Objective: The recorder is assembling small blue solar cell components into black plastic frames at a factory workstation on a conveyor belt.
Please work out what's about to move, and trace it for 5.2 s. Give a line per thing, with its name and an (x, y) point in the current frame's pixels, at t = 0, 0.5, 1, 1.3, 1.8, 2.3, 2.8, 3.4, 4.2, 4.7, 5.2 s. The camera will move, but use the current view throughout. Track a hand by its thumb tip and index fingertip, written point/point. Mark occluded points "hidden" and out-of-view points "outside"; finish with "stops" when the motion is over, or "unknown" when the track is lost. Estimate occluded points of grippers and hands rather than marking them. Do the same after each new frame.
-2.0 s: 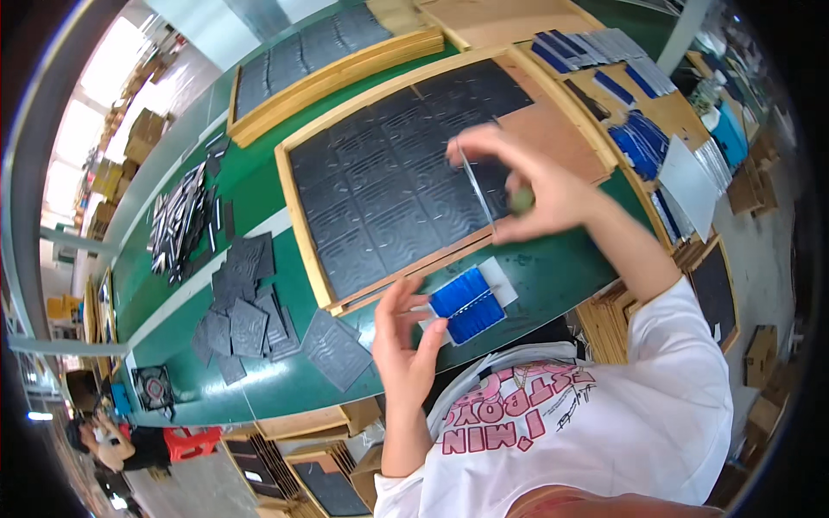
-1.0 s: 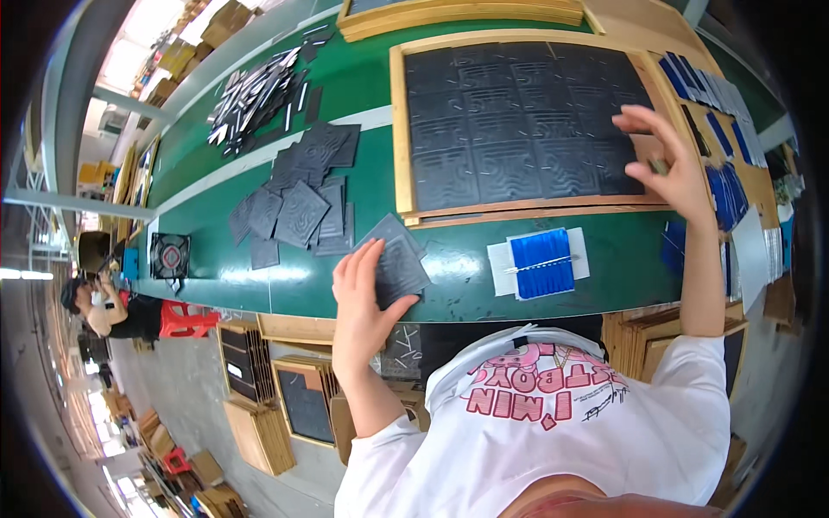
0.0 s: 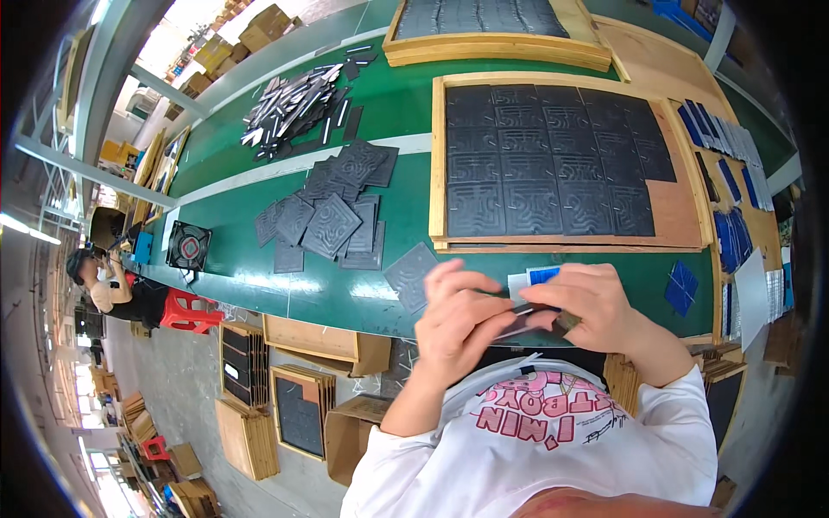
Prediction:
black square backing plate: (521, 319) (543, 299) (540, 290) (516, 272) (501, 261) (493, 259) (536, 273) (536, 272) (551, 272) stops
blue striped solar cell: (544, 275) (544, 275) (544, 275) (544, 275) (557, 296) (563, 292) (554, 279) stops
small olive-handled blade: (566, 321) (562, 267) (568, 334) (569, 370) (581, 313) (598, 307) (597, 293) stops
left hand: (509, 318)/(502, 300) (495, 275)/(560, 276) (499, 264)/(547, 257) (462, 256)/(504, 226) (501, 311)/(469, 219) (502, 303)/(465, 223) (546, 322)/(514, 230) (548, 324)/(519, 229) (557, 325)/(527, 230) (554, 330)/(523, 231) (538, 298)/(524, 235)
right hand: (534, 324)/(530, 293) (545, 289)/(560, 255) (537, 349)/(547, 329) (552, 364)/(547, 348) (562, 324)/(558, 279) (568, 327)/(567, 271) (559, 323)/(559, 253) (559, 315)/(560, 248) unknown

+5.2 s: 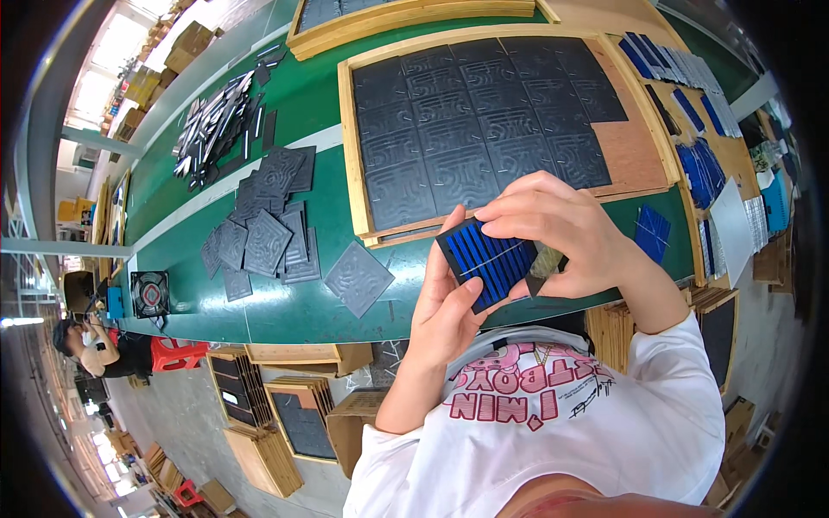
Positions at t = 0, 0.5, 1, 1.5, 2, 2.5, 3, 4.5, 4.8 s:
black square backing plate: (486, 260) (480, 246) (479, 247) (477, 246) (474, 244) (494, 244) (493, 225) (612, 124) (616, 133)
black square backing plate: (359, 278) (359, 278) (359, 278) (359, 278) (359, 278) (359, 278) (359, 278) (340, 294) (501, 280)
blue striped solar cell: (490, 260) (482, 248) (480, 248) (478, 247) (475, 244) (494, 245) (494, 227) hidden hidden
small olive-handled blade: (544, 265) (558, 241) (551, 243) (549, 240) (554, 233) (539, 227) (568, 195) (622, 140) (520, 233)
left hand: (482, 283)/(457, 213) (488, 277)/(444, 210) (484, 274)/(442, 211) (483, 272)/(441, 211) (459, 265)/(439, 212) (485, 271)/(454, 215) (468, 268)/(439, 248) (316, 322)/(334, 255) (438, 255)/(526, 252)
right hand: (525, 280)/(490, 230) (521, 264)/(511, 233) (520, 267)/(504, 235) (520, 264)/(503, 230) (521, 264)/(505, 226) (502, 257)/(492, 179) (530, 212)/(521, 177) (604, 168)/(595, 96) (504, 255)/(519, 222)

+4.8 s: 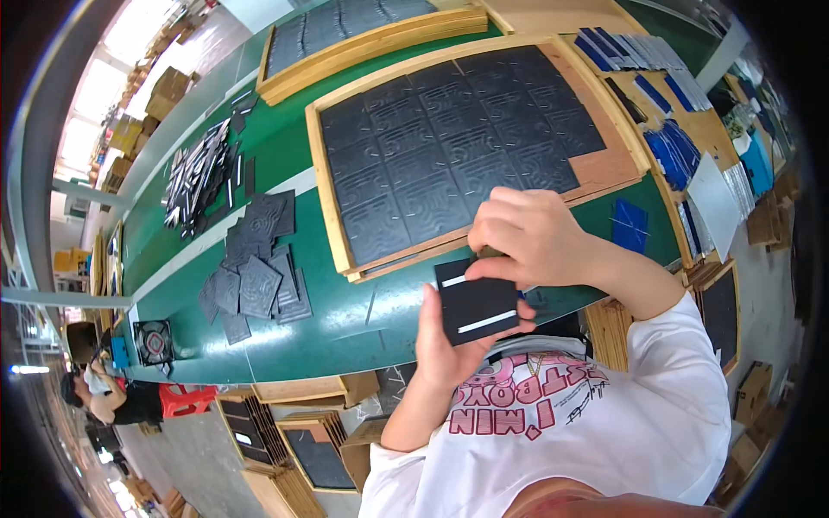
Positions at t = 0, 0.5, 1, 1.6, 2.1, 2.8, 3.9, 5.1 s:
black square backing plate: (478, 299) (457, 292) (392, 288) (394, 285) (427, 277) (456, 278) stops
blue striped solar cell: (491, 295) (488, 293) (486, 291) (484, 290) (479, 281) (465, 277) stops
small olive-handled blade: (490, 253) (507, 275) (521, 293) (518, 299) (527, 281) (510, 283) stops
left hand: (415, 283)/(500, 269) (407, 279)/(464, 254) (369, 310)/(365, 244) (425, 323)/(361, 251) (457, 317)/(399, 241) (478, 321)/(427, 234) (484, 314)/(429, 232) (491, 314)/(432, 232)
right hand: (478, 275)/(487, 242) (492, 349)/(491, 328) (504, 315)/(482, 269) (507, 314)/(481, 276) (504, 309)/(472, 252) (495, 298)/(454, 253) (494, 302)/(454, 259) (492, 305)/(456, 259)

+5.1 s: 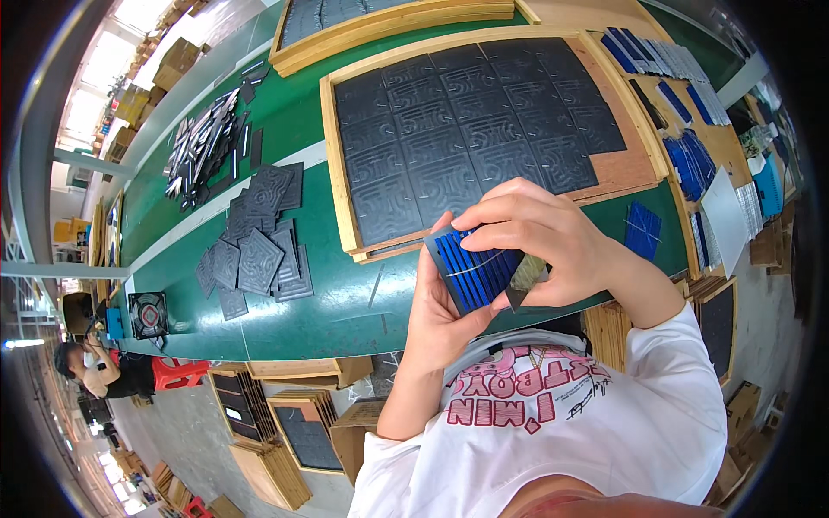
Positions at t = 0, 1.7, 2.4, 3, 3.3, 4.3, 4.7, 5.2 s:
black square backing plate: (471, 265) (456, 249) (452, 245) (450, 242) (455, 242) (473, 243) (481, 226) (497, 246)
blue striped solar cell: (477, 265) (457, 249) (453, 245) (453, 242) (456, 242) (476, 243) (484, 227) (497, 247)
small olive-handled blade: (526, 277) (538, 239) (538, 235) (534, 238) (537, 236) (545, 202) (562, 193) (571, 237)
left hand: (501, 305)/(446, 215) (471, 276)/(422, 214) (470, 271)/(420, 214) (466, 269)/(416, 213) (437, 263)/(415, 213) (463, 270)/(436, 215) (453, 267)/(427, 246) (450, 265)/(459, 266)
right hand: (504, 297)/(473, 246) (505, 271)/(490, 231) (505, 260)/(490, 225) (500, 257)/(482, 221) (503, 254)/(486, 216) (507, 234)/(495, 188) (522, 213)/(511, 173) (543, 311)/(500, 167)

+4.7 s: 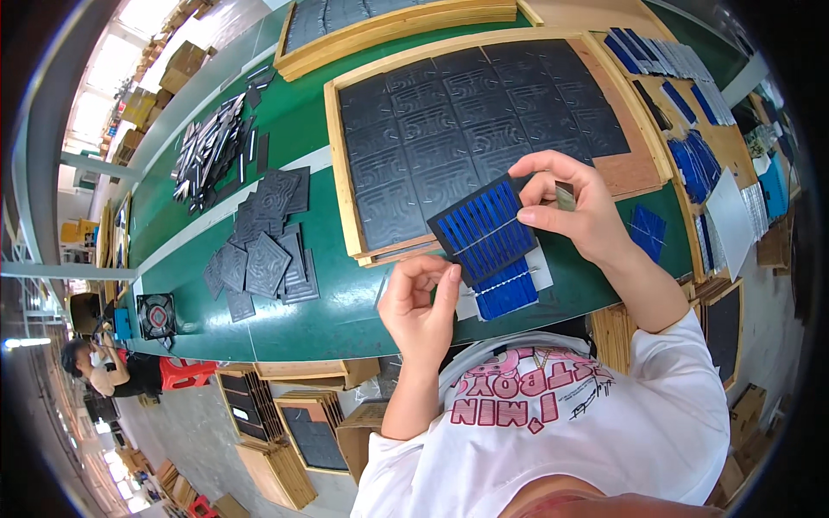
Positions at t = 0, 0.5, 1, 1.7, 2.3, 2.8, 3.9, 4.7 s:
black square backing plate: (605, 135) (605, 135) (614, 161) (616, 163) (616, 163) (616, 163) (616, 163) hidden
black square backing plate: (483, 231) (498, 250) (617, 164) (617, 162) (617, 162) (617, 162) (617, 162) hidden
blue striped solar cell: (486, 232) (498, 252) hidden hidden hidden hidden hidden hidden
small olive-handled blade: (563, 197) (571, 242) (640, 178) hidden hidden hidden hidden hidden
empty wooden tray: hidden hidden hidden hidden (670, 254) (683, 265) (711, 362) (511, 127)
left hand: (455, 271)/(430, 251) (452, 270)/(461, 270) (416, 298)/(413, 267) (526, 336)/(532, 315) (576, 300)/(582, 290) (602, 335)/(610, 325) (639, 387)/(664, 319) (333, 151)/(327, 155)
right hand: (523, 218)/(512, 178) (543, 315)/(500, 172) (627, 196)/(612, 121) (668, 237)/(662, 191) (625, 271)/(628, 275) (642, 278)/(647, 275) (742, 427)/(748, 436) (637, 124)/(649, 129)

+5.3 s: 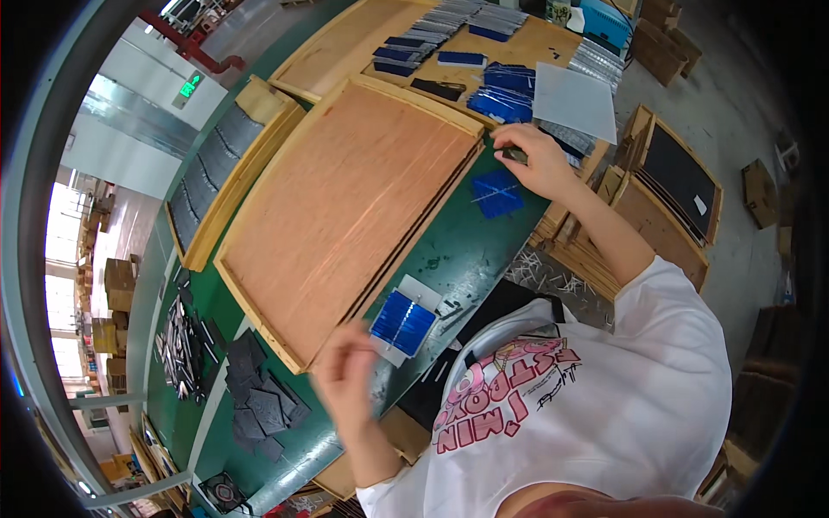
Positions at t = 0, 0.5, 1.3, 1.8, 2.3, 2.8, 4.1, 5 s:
blue striped solar cell: (497, 193) (501, 216) (524, 244) (552, 225) (573, 100) stops
small olive-handled blade: (513, 154) (532, 180) (560, 221) (580, 206) hidden hidden (440, 279) (463, 308)
left hand: (361, 345)/(352, 325) (521, 260)/(523, 244) (526, 262)/(544, 255) (532, 273)/(555, 266) (523, 281)/(546, 271) (375, 447)/(342, 260) (400, 358)/(385, 350) (458, 345)/(426, 310)
right hand: (500, 160)/(500, 147) (513, 212)/(493, 190) (540, 234)/(541, 214) (558, 220)/(561, 191) (589, 87)/(610, 66) (544, 128)/(547, 112) (431, 297)/(414, 284) (451, 303)/(429, 295)

